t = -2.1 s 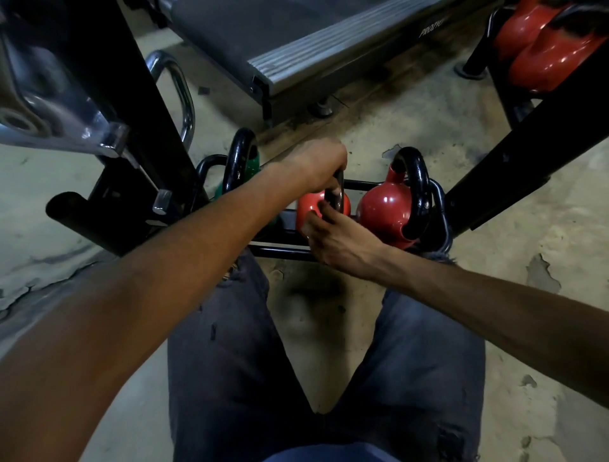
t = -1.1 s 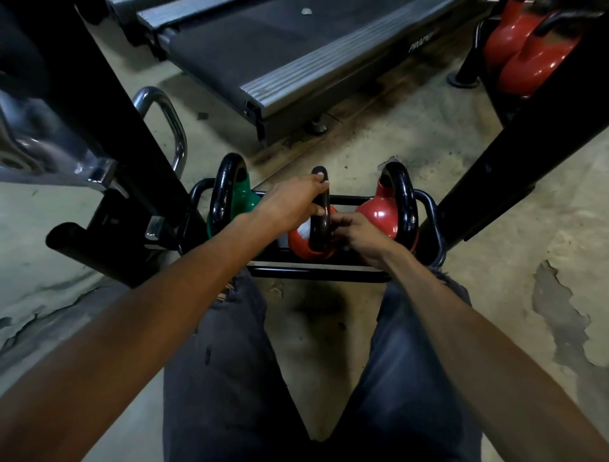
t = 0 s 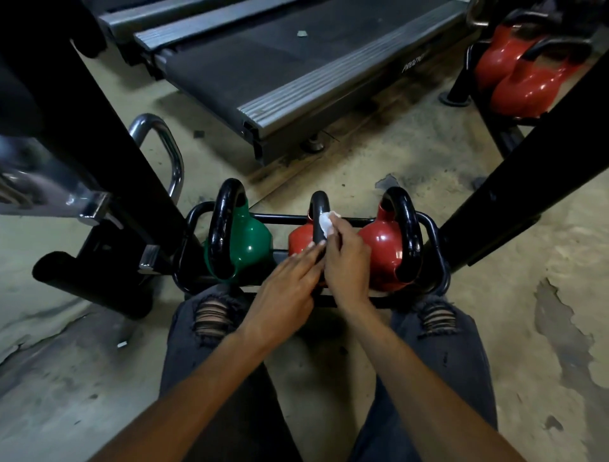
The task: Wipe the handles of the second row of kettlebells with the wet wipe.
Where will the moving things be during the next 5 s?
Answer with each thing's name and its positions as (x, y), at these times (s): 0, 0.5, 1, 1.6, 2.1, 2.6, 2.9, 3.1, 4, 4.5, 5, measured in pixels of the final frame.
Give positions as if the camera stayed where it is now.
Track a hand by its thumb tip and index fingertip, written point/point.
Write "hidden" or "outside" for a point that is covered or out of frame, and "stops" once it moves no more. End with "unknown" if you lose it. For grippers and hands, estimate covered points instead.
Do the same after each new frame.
white wet wipe: (327, 223) (337, 253) (308, 248) (307, 209) (308, 208) (308, 207) (332, 200) (309, 191) (333, 210) (320, 232) (306, 256)
left hand: (309, 291)/(328, 253) (319, 313)/(328, 269) (321, 316)/(328, 278) (325, 300)/(335, 253) (323, 287)/(335, 243) (327, 270)/(335, 230) (319, 270)/(334, 231) (319, 276)/(334, 231) (320, 280)/(332, 232) (313, 311)/(327, 267) (312, 304)/(318, 277)
right hand: (333, 230)/(331, 213) (317, 248)/(331, 253) (308, 243)/(310, 242) (313, 204)/(319, 206) (315, 206)/(321, 207) (328, 215)/(309, 218) (332, 203)/(329, 199) (308, 191)/(310, 197) (338, 213)/(333, 213) (310, 235)/(317, 234) (323, 267)/(305, 256)

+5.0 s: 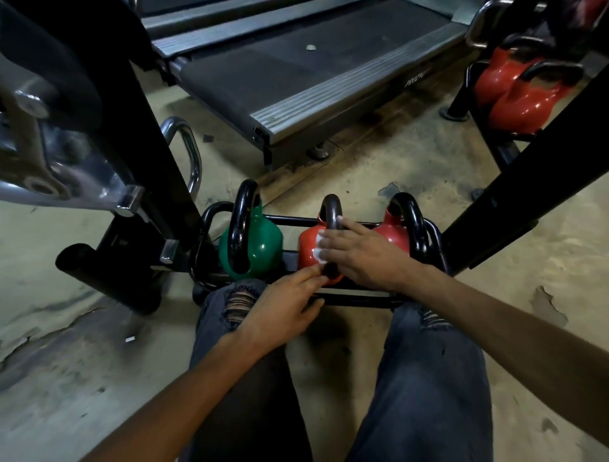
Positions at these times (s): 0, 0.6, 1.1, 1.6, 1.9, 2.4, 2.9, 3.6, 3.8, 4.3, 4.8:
white wet wipe: (320, 253) (347, 241) (348, 243) (349, 245) (331, 240) (319, 259) (345, 215) (335, 208) (349, 208) (388, 209) (398, 195)
left hand: (325, 298)/(331, 273) (333, 247)/(338, 201) (334, 247)/(338, 201) (328, 231)/(337, 202) (324, 210)/(336, 206) (326, 211)/(336, 204) (330, 222)/(335, 212) (329, 230)/(325, 194) (330, 240)/(317, 197) (375, 263)/(363, 207) (428, 253)/(418, 202)
right hand: (336, 265)/(318, 254) (348, 246)/(333, 251) (352, 245)/(338, 250) (353, 248)/(342, 252) (344, 262)/(333, 239) (337, 271)/(321, 259) (348, 222)/(344, 220) (340, 222)/(332, 209) (328, 215)/(322, 214) (411, 212)/(395, 202) (404, 193)/(400, 205)

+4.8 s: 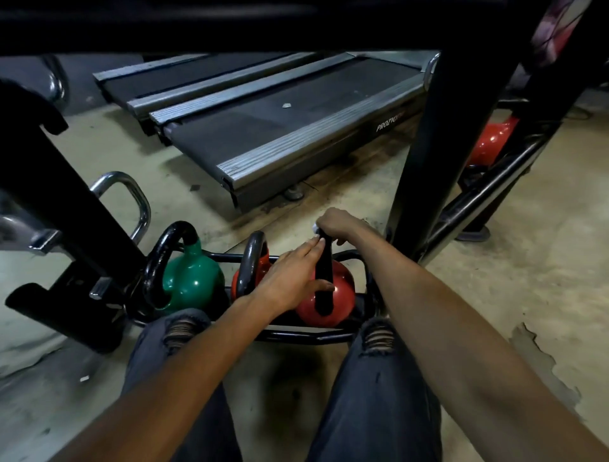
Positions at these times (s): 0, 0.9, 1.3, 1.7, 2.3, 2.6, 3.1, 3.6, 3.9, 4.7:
white wet wipe: (316, 229) (329, 232) (335, 233) (317, 226) (316, 233) (315, 236) (314, 241) (315, 250) hidden hidden
left hand: (332, 284)/(323, 234) (330, 287)/(324, 233) (331, 285)/(326, 231) (331, 282)/(326, 243) (316, 311)/(329, 277) (317, 327)/(327, 300) (323, 295)/(322, 253) (321, 288)/(322, 249) (320, 292)/(321, 251) (318, 298)/(321, 252)
right hand: (321, 226)/(320, 238) (331, 247)/(318, 245) (334, 239)/(331, 242) (320, 228)/(314, 239) (311, 257)/(320, 259) (314, 273)/(310, 269) (331, 241)/(314, 244) (318, 253)/(321, 253) (338, 242)/(337, 241) (315, 242)/(318, 246)

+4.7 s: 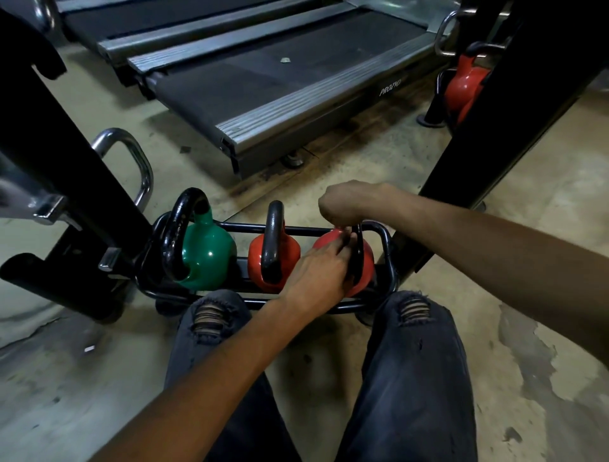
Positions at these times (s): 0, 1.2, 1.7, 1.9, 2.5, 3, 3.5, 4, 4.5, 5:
white wet wipe: hidden (369, 248) hidden hidden hidden (367, 258) (353, 262) (353, 274) (353, 287) (366, 244)
left hand: (352, 272)/(356, 226) (315, 210)/(348, 199) (315, 203)/(343, 191) (320, 199)/(348, 200) (350, 207)/(351, 197) (361, 226)/(351, 202) (359, 225)/(356, 199) (348, 221)/(358, 205) (349, 226)/(358, 204) (348, 226)/(358, 203)
right hand: (342, 215)/(345, 218) (374, 249)/(360, 244) (339, 226)/(340, 225) (339, 241)/(348, 239) (357, 280)/(339, 265) (370, 262)/(358, 264) (361, 279)/(355, 261) (350, 289)/(334, 279) (363, 285)/(363, 280) (364, 245)/(354, 254)

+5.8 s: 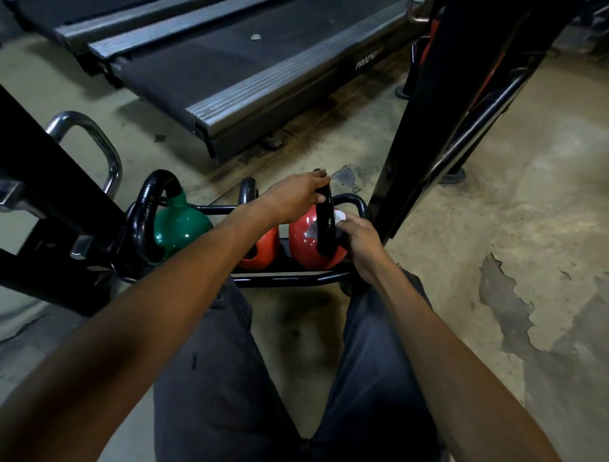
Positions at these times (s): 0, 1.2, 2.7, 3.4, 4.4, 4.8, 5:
white wet wipe: (340, 217) (325, 224) hidden (321, 193) (317, 186) (322, 185) (338, 212)
left hand: (320, 195)/(329, 173) (316, 183)/(326, 176) (319, 270)/(327, 234) (319, 239)/(330, 212) (318, 252)/(329, 221) (317, 226)/(326, 195) (310, 210)/(326, 186)
right hand: (336, 226)/(321, 217) (321, 249)/(322, 235) (305, 214)/(320, 212) (332, 201)/(316, 196) (322, 199)/(313, 197) (335, 180)/(326, 185) (335, 206)/(328, 219)

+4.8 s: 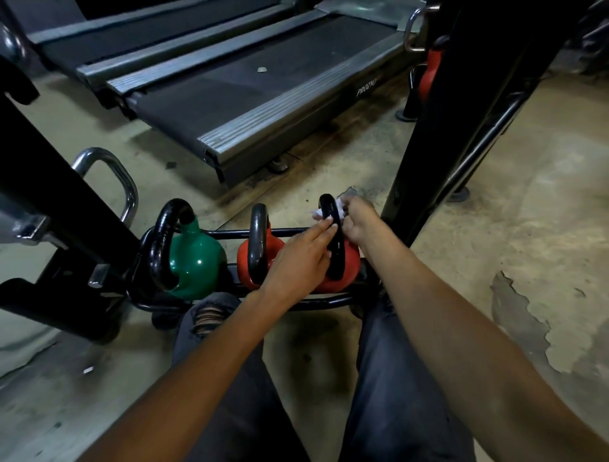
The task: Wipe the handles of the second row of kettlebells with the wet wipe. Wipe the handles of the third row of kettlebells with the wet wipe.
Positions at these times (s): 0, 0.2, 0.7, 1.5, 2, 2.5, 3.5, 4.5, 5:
white wet wipe: (331, 210) (347, 237) (340, 249) (335, 252) (316, 211) (321, 212) (333, 214) (426, 246) outside
left hand: (328, 251)/(335, 220) (320, 235)/(336, 211) (313, 225)/(334, 213) (322, 224)/(336, 213) (317, 235)/(338, 212) (317, 239)/(337, 207) (323, 255)/(333, 228) (423, 234)/(428, 224) outside
right hand: (343, 205)/(335, 210) (345, 230)/(338, 243) (342, 270)/(337, 259) (341, 267)/(336, 254) (341, 206)/(331, 211) (339, 192)/(336, 193) (337, 223)/(328, 210) (440, 238)/(430, 235) outside

